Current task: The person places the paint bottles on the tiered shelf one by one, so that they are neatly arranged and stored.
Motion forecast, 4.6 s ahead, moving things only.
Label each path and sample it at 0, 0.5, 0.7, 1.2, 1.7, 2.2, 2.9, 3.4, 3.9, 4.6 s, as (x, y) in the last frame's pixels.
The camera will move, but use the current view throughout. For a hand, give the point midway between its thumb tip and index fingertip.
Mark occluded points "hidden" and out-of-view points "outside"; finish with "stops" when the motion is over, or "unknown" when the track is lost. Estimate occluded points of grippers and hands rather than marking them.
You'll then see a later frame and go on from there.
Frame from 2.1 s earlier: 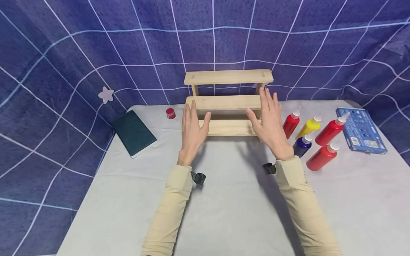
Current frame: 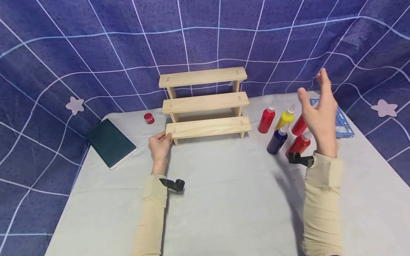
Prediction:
red paint bottle: (300, 126) (300, 126) (300, 126) (300, 126) (305, 122) (307, 121) (318, 104) (306, 96) (272, 101) (240, 101)
right hand: (306, 78) (325, 91) (319, 98) (307, 111) (296, 120) (301, 117) (311, 101) (300, 92) (265, 97) (233, 98)

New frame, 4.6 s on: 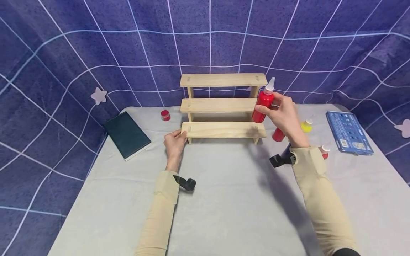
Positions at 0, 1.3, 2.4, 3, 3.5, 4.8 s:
red paint bottle: (263, 106) (249, 93) stops
right hand: (254, 103) (241, 89) (258, 79) (301, 87) (326, 104) (311, 152)

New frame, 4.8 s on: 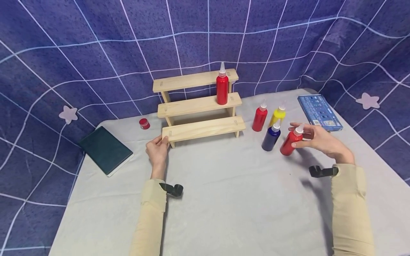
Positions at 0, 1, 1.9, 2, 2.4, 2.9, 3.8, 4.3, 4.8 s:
orange-red paint bottle: (291, 142) (297, 137) (295, 121) (292, 120) (278, 117) (253, 118) (215, 108) (202, 100) (197, 95)
right hand: (286, 138) (288, 136) (287, 123) (285, 121) (270, 117) (248, 118) (207, 109) (195, 100) (189, 95)

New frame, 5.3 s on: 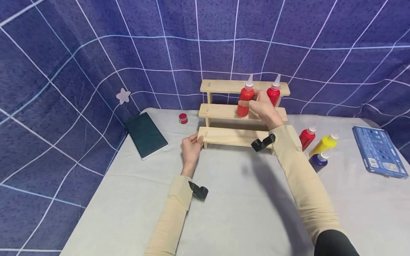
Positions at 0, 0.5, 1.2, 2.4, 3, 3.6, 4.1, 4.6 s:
right hand: (236, 100) (235, 99) (246, 91) (319, 98) (342, 112) (333, 128) (316, 142) unknown

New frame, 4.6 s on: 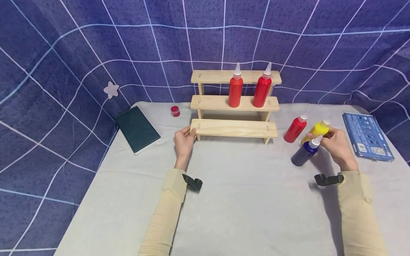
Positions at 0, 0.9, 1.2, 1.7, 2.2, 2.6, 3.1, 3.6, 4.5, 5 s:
yellow paint bottle: (320, 128) (328, 118) (326, 114) (303, 115) (276, 121) (264, 121) (258, 120) (259, 121) stops

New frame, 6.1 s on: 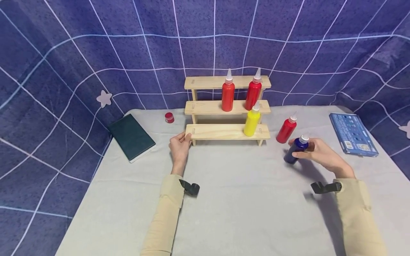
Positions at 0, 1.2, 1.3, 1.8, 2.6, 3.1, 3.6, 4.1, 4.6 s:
dark blue paint bottle: (297, 150) (251, 131) (248, 130) (233, 124) stops
right hand: (286, 149) (241, 130) (237, 129) (225, 123) (222, 122) (223, 119) (225, 113) (242, 110) (287, 102)

